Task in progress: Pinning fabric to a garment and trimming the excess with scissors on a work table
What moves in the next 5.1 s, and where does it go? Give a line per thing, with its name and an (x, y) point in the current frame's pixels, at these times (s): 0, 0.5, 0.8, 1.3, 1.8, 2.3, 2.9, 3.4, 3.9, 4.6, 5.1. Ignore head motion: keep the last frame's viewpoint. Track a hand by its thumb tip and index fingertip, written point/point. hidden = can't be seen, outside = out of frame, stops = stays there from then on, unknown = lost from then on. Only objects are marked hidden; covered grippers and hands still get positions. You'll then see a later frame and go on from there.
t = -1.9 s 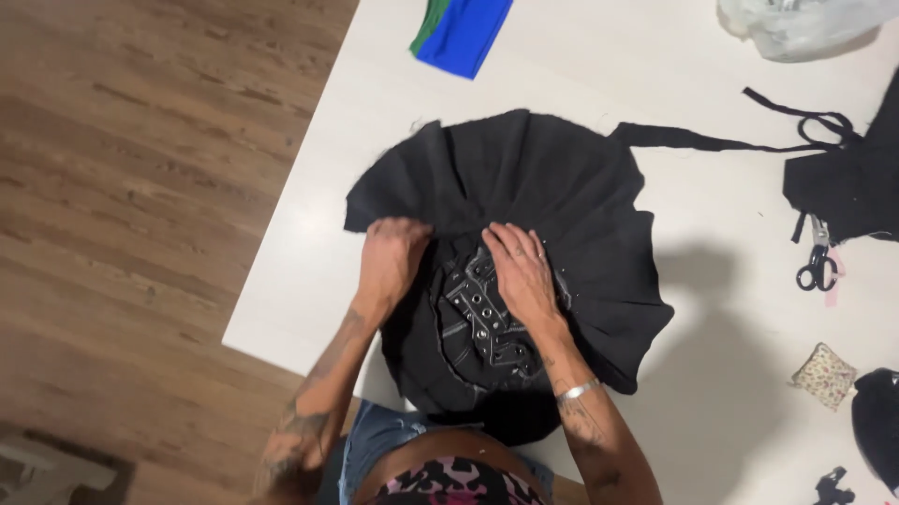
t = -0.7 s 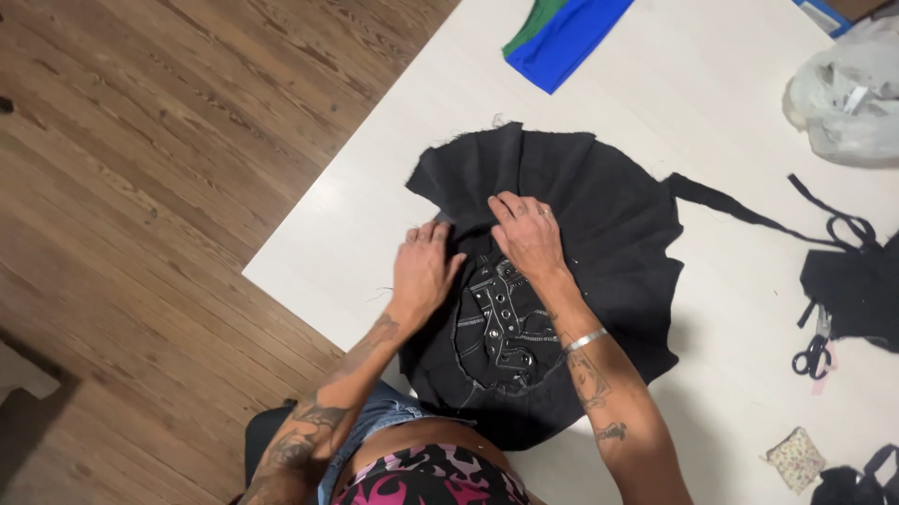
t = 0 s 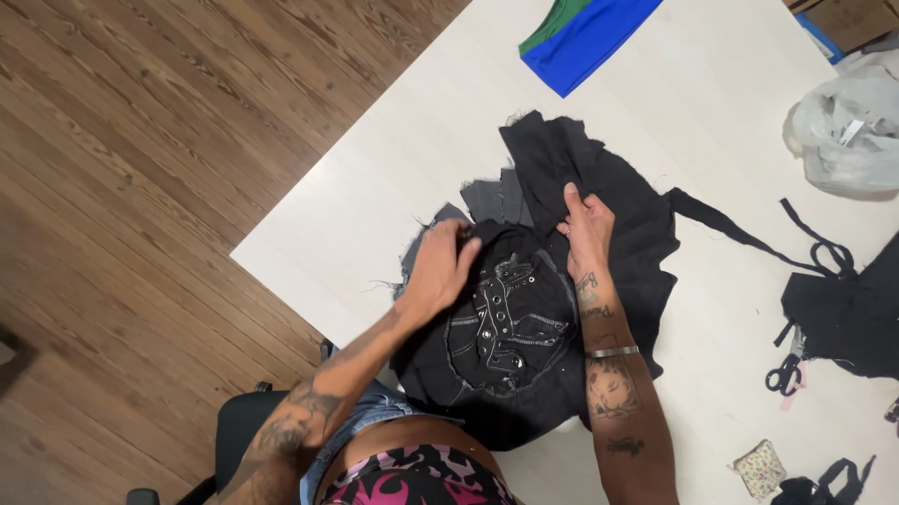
left hand: (479, 241)/(466, 231) (504, 244)/(504, 239) (486, 249)/(493, 244) (475, 250)/(488, 249) (476, 265)/(490, 263) (481, 219)/(486, 205) (485, 220)/(471, 222) (511, 238)/(502, 237) (500, 249)/(505, 244) (493, 250)/(496, 244) (492, 248)/(487, 242)
right hand: (568, 188)/(574, 202) (563, 192)/(568, 210) (561, 194)/(565, 213) (584, 193)/(584, 207) (597, 193)/(595, 195) (560, 198)/(561, 212) (561, 194)/(566, 212) (519, 228)/(512, 218) (499, 223)/(512, 213) (501, 217)/(510, 212) (587, 252)/(584, 243)

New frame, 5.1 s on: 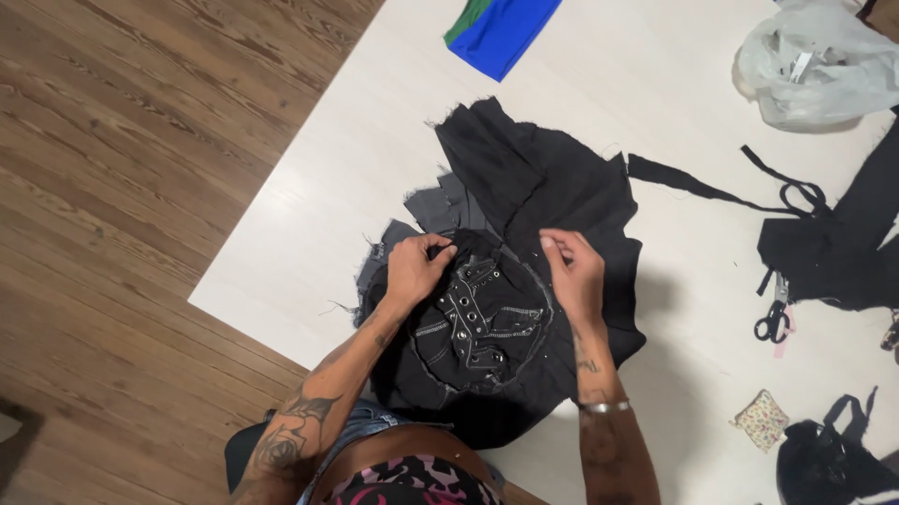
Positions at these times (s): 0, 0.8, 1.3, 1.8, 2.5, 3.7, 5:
black-handled scissors with pink ribbon: (777, 309) (777, 309) (777, 309) (777, 309) (777, 309) (778, 315) (611, 303)
left hand: (452, 251)/(449, 245) (454, 240)/(450, 236) (453, 234)/(449, 228) (455, 229)/(451, 225) (454, 223)/(447, 235) (475, 248)/(463, 242) (454, 225)/(449, 203)
right hand: (546, 241)/(541, 232) (482, 223)/(479, 219) (479, 219)/(481, 220) (479, 213)/(483, 219) (480, 211)/(482, 217) (770, 325)/(774, 324) (616, 344)/(610, 338)

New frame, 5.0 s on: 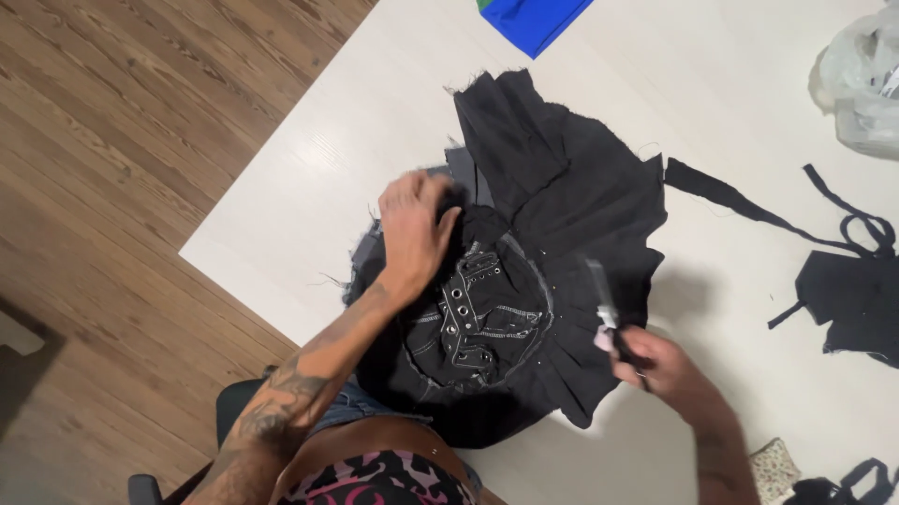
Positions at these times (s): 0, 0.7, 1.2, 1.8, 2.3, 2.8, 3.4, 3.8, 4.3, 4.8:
black pleated garment with eyelets: (506, 269) (504, 265) (499, 264) (489, 261) (488, 263) (488, 265) (483, 264) (484, 264) (478, 260) (473, 258)
black-handled scissors with pink ribbon: (611, 323) (544, 276) (540, 268) (522, 252) (523, 259) (501, 249) (515, 261) (517, 259) (483, 238) (488, 239)
left hand: (454, 211)/(451, 187) (495, 241)/(484, 234) (493, 240)/(484, 246) (483, 243)/(474, 252) (473, 243)/(465, 247) (478, 248)/(473, 253) (460, 244)/(458, 229) (436, 224)/(433, 224) (421, 209)/(425, 210) (418, 214)/(425, 212)
right hand: (611, 366)/(605, 359) (565, 311)/(582, 319) (567, 307)/(575, 309) (564, 288)/(570, 283) (566, 286)/(578, 299) (550, 286)/(549, 286) (556, 296)/(563, 297) (570, 289)/(551, 287) (535, 274)/(538, 273) (542, 269)/(542, 269)

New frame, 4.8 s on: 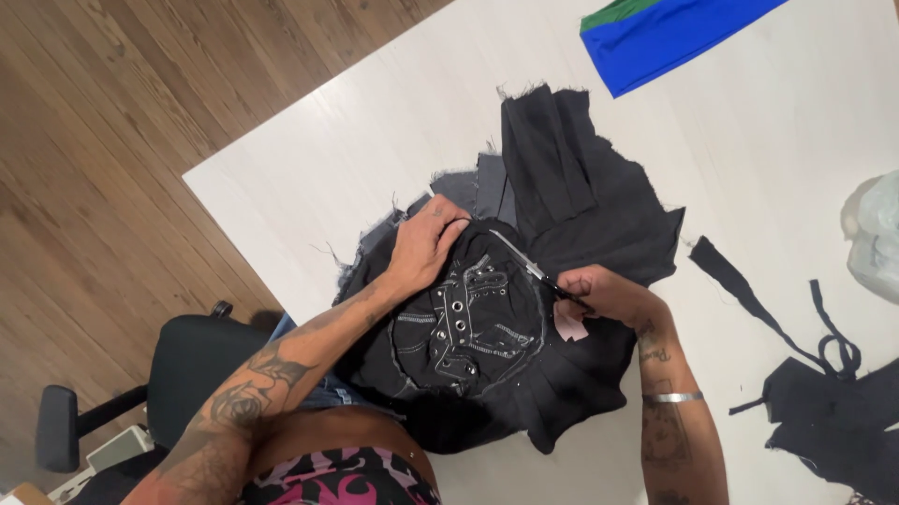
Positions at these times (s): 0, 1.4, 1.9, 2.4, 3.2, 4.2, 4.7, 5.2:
black-handled scissors with pink ribbon: (542, 276) (541, 271) (543, 275) (551, 281) (530, 282) (523, 282) (519, 285) (550, 310)
left hand: (464, 220)/(470, 219) (475, 239)/(468, 228) (470, 230)/(466, 220) (498, 258)/(477, 263) (493, 275)/(483, 280) (493, 290)/(491, 288) (489, 305)/(490, 300) (484, 258)/(472, 231)
right hand: (562, 307)/(562, 307) (568, 306)/(573, 302) (558, 313)/(562, 315) (572, 313)/(577, 319) (547, 314)/(552, 314) (536, 318)/(543, 315) (534, 325)/(543, 311) (563, 344)/(561, 350)

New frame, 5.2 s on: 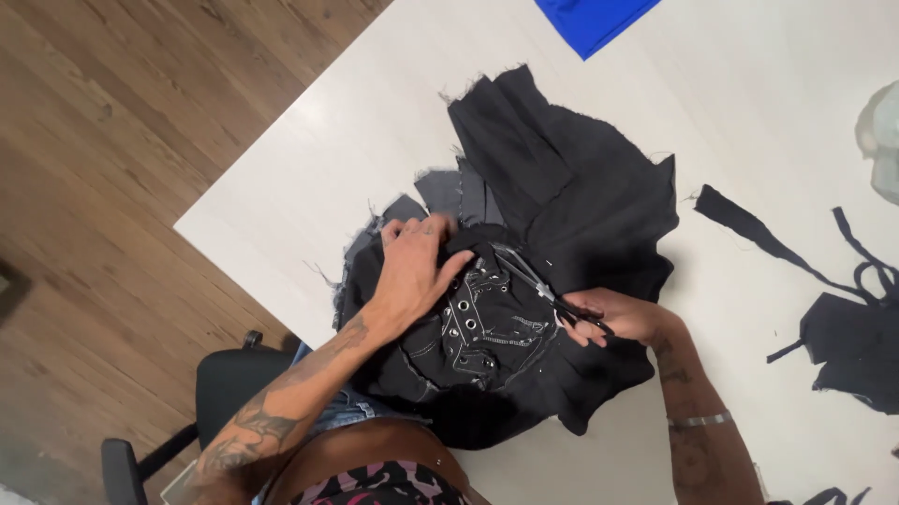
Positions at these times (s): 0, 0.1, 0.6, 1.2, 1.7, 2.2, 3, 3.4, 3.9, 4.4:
black pleated garment with eyelets: (508, 267) (508, 266) (503, 260) (498, 259) (496, 258) (494, 259) (484, 263) (481, 264) stops
black-handled scissors with pink ribbon: (549, 296) (548, 296) (538, 281) (529, 274) (529, 269) (522, 268) (500, 261) (497, 261) (605, 247) (585, 274)
left hand: (471, 258)/(454, 233) (468, 254)/(456, 246) (444, 223)/(438, 230) (454, 245)/(449, 261) (465, 245)/(457, 257) (456, 249)/(455, 249) (455, 260)/(450, 258) (451, 266)/(450, 258) (402, 209)/(415, 188) (337, 261)/(355, 204)
right hand: (566, 330)/(568, 334) (566, 330)/(569, 336) (562, 312)/(564, 320) (546, 311)/(556, 311) (549, 299)/(557, 304) (547, 301)/(556, 300) (522, 294)/(522, 290) (517, 296)/(524, 292) (546, 273)/(575, 261) (542, 298)/(555, 292)

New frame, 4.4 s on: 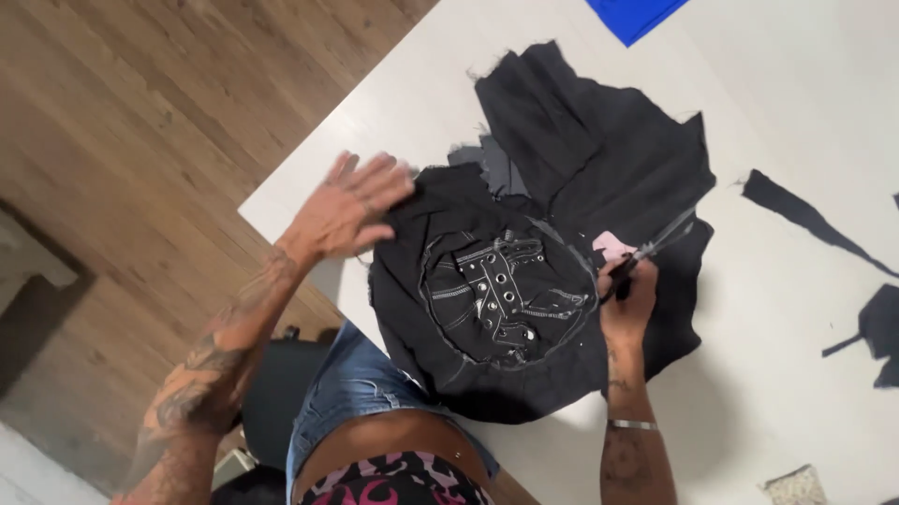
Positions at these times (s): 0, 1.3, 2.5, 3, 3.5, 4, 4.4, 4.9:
black-handled scissors with pink ribbon: (641, 254) (679, 467) stops
left hand: (401, 237)/(418, 184) (574, 120)/(569, 132) (477, 209)/(474, 206) (469, 170)/(472, 169) (488, 184)/(482, 181) (469, 219)/(471, 216) (456, 208)/(455, 209) (501, 222)/(523, 200)
right hand: (596, 276)/(607, 274) (643, 477)/(670, 488) (525, 231)/(535, 224) (524, 220)/(537, 207) (516, 213)/(538, 181) (523, 212)/(512, 196) (527, 220)/(512, 199) (562, 231)/(557, 204)

